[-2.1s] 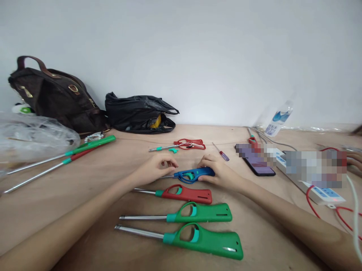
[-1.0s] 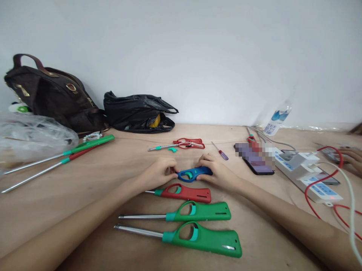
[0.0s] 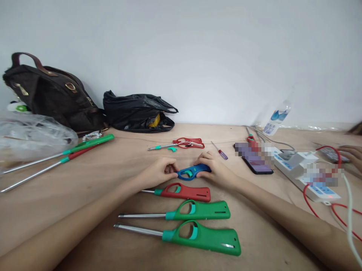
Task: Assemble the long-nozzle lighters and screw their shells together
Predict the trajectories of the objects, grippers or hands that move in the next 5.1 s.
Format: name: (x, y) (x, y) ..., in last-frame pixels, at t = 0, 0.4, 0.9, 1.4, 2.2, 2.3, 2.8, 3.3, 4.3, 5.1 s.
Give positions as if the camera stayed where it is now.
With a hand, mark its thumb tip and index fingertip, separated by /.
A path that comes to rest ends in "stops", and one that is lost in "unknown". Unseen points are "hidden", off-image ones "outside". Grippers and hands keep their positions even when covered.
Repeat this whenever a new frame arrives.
blue long-nozzle lighter: (186, 174) (186, 174) (185, 175) (185, 174) (186, 171) (186, 170) (187, 172) (187, 170) (188, 166) (188, 170)
left hand: (179, 175)/(178, 175) (180, 175)/(178, 174) (178, 175)/(180, 173) (176, 173)/(180, 172) (176, 171)/(181, 170) (176, 170)/(181, 168) (173, 175)/(188, 175) (181, 170)/(189, 169) (187, 169)/(181, 168) (187, 171)/(180, 174)
right hand: (195, 175)/(193, 168) (195, 176)/(193, 169) (197, 181)/(194, 170) (198, 176)/(197, 175) (201, 173)/(204, 173) (201, 172)/(203, 173) (197, 178)/(193, 173) (195, 177)/(194, 172) (197, 174)/(200, 171) (198, 175)/(197, 174)

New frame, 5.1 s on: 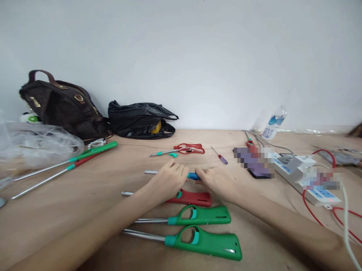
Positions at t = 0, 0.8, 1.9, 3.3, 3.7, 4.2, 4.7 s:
blue long-nozzle lighter: (189, 175) (183, 174) (175, 178) stops
small screwdriver: (220, 157) (220, 157) (220, 157) (220, 157) (220, 157) (220, 156) (219, 146)
left hand: (188, 176)/(182, 179) (196, 176)/(199, 173) (191, 181)/(190, 180) stops
right hand: (200, 180)/(199, 179) (197, 178)/(195, 175) (210, 170)/(211, 172) (198, 177)/(200, 176) (197, 176)/(200, 176) (217, 157)/(223, 157) (224, 136)/(226, 137)

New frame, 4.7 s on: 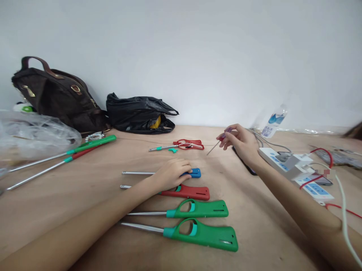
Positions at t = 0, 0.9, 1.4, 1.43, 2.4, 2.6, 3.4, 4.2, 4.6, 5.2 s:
small screwdriver: (219, 142) (206, 153) (207, 153) (207, 153) (202, 152) (202, 153) (205, 154) stops
right hand: (224, 132)/(226, 133) (210, 147)/(209, 147) (209, 147)/(209, 147) (209, 147)/(209, 147) (198, 149)/(200, 149) (196, 146)/(203, 151) (203, 150)/(206, 150) (201, 148)/(206, 148) (201, 150)/(208, 151) (203, 150)/(202, 152)

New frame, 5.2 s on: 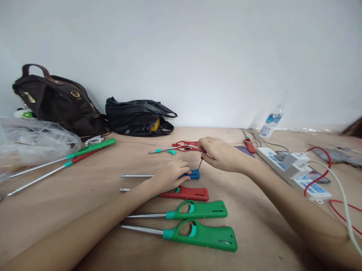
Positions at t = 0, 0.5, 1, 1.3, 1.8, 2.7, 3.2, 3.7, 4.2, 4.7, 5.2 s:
right hand: (201, 151)/(201, 153) (199, 152)/(199, 154) (197, 151)/(204, 151) (196, 154)/(192, 157) (193, 151)/(199, 155) (196, 151)/(204, 153) (200, 151)/(202, 152) (201, 152)/(204, 153) (197, 157)/(199, 155) (201, 154)/(198, 152) (204, 154)/(198, 154)

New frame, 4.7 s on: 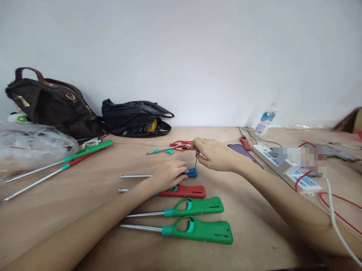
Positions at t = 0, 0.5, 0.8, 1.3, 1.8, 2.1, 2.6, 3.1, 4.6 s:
small screwdriver: (197, 154) (198, 155) (198, 157) (197, 156) (197, 155) (197, 156) (199, 155) (196, 155) (217, 143)
left hand: (187, 177)/(186, 176) (188, 175)/(186, 177) (187, 176)/(185, 177) (188, 176)/(186, 177) (187, 177)/(186, 176) (187, 177)/(185, 177) (187, 177)/(185, 177) (186, 177)/(185, 176) (193, 241)/(199, 178)
right hand: (197, 153)/(194, 151) (200, 153)/(195, 154) (191, 156)/(194, 153) (191, 157)/(195, 152) (191, 153)/(196, 150) (198, 153)/(194, 154) (197, 153)/(196, 153) (191, 152)/(196, 150) (218, 141)/(221, 143)

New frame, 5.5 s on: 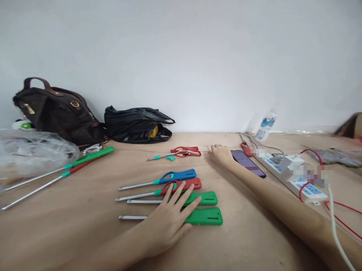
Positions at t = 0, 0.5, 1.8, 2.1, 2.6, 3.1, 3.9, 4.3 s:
open red lighter with exposed mechanism: (178, 154) (181, 153) (180, 165) (180, 165) (180, 166) (180, 166) (180, 166) (185, 166)
small teal trigger piece: (171, 158) (172, 157) (168, 170) (168, 170) (168, 170) (168, 170) hidden hidden
left hand: (189, 225)/(203, 200) (176, 160)/(179, 155) (172, 164)/(178, 166) (170, 159)/(178, 161) (173, 163)/(177, 163) (173, 164)/(176, 168) (175, 164)/(176, 168) (187, 161)/(189, 165)
right hand: (210, 152)/(212, 152) (194, 156)/(193, 153) (200, 161)/(197, 161) (203, 162)/(198, 162) (199, 164)/(197, 167) stops

